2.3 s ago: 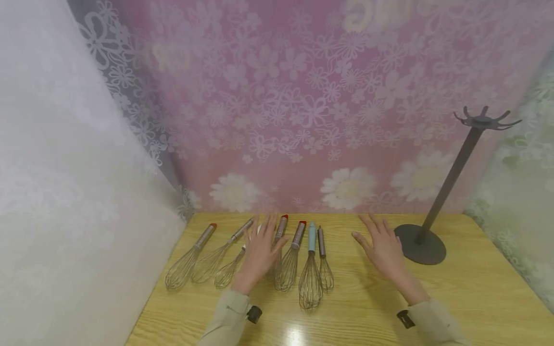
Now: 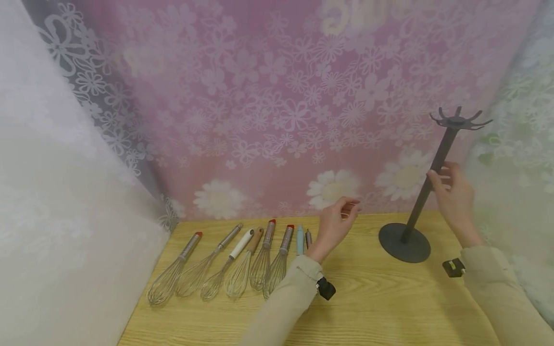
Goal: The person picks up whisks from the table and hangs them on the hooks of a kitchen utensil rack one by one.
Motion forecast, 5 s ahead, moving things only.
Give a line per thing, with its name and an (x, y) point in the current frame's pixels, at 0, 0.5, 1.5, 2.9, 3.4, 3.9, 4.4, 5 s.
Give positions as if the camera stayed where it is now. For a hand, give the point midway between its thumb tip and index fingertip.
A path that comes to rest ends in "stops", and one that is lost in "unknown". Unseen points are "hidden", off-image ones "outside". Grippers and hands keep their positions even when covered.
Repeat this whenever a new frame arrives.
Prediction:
black utensil rack: (426, 189) (425, 190) (409, 198) (388, 206) (380, 208) (370, 209) (360, 209) (352, 210)
left hand: (365, 204) (374, 206) (396, 210) (390, 216) (382, 219) (372, 219) (364, 220) (355, 221)
right hand: (439, 167) (438, 167) (421, 175) (396, 185) (388, 188) (377, 189) (368, 190) (357, 193)

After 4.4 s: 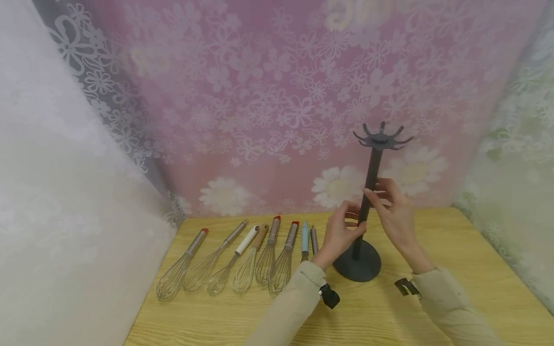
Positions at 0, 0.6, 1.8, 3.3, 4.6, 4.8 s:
black utensil rack: (365, 205) (357, 206) (342, 208) (336, 209) stops
left hand: (369, 215) (360, 217) (346, 221) (340, 221) stops
right hand: (373, 186) (362, 189) (346, 192) (346, 193) (369, 143) (358, 147)

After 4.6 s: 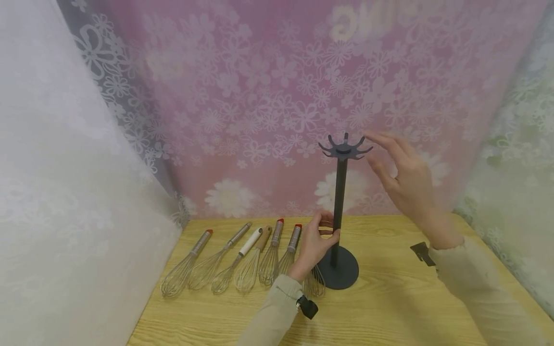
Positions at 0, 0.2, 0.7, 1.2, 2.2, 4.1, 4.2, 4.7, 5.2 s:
small steel whisk: (316, 273) (316, 273) (316, 273) (316, 273) (316, 273) (316, 273) (319, 264) stops
left hand: (343, 224) (343, 224) (343, 224) (343, 224) (314, 209) (323, 247) (326, 251) (328, 252) (329, 254)
right hand: (371, 146) (361, 149) (355, 154) stops

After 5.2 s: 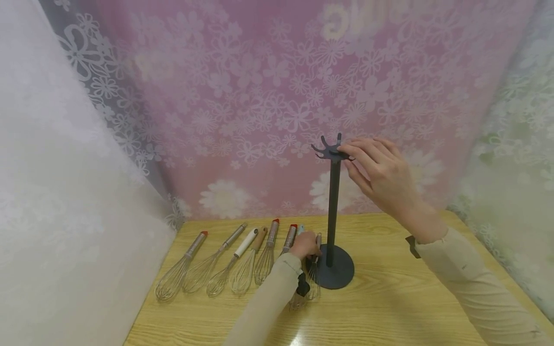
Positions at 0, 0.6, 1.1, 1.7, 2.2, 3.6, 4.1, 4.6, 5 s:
small steel whisk: (316, 263) (317, 249) (318, 236) (316, 231) (313, 225) (311, 215) (310, 208) (309, 202) (308, 196)
left hand: (325, 253) (325, 230) (325, 219) (323, 214) (321, 210) (318, 198) (317, 191) (316, 184) (314, 177)

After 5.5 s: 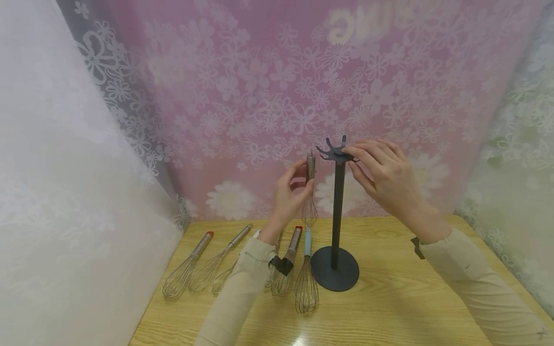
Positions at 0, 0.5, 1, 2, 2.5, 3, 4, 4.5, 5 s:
small steel whisk: (311, 187) (309, 185) (311, 185) (321, 192) stops
left hand: (317, 172) (317, 167) (320, 169) (330, 175) (332, 175) (331, 177) (320, 178) (315, 179) (310, 182)

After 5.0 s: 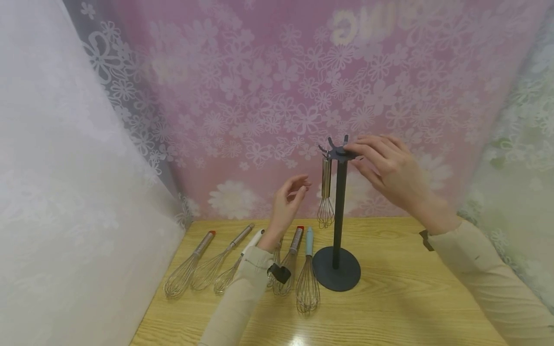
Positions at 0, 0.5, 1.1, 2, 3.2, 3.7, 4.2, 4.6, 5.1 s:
left hand: (312, 182) (312, 188) (315, 202) (316, 220) (315, 234) (318, 243) (317, 242) (317, 240) (317, 232)

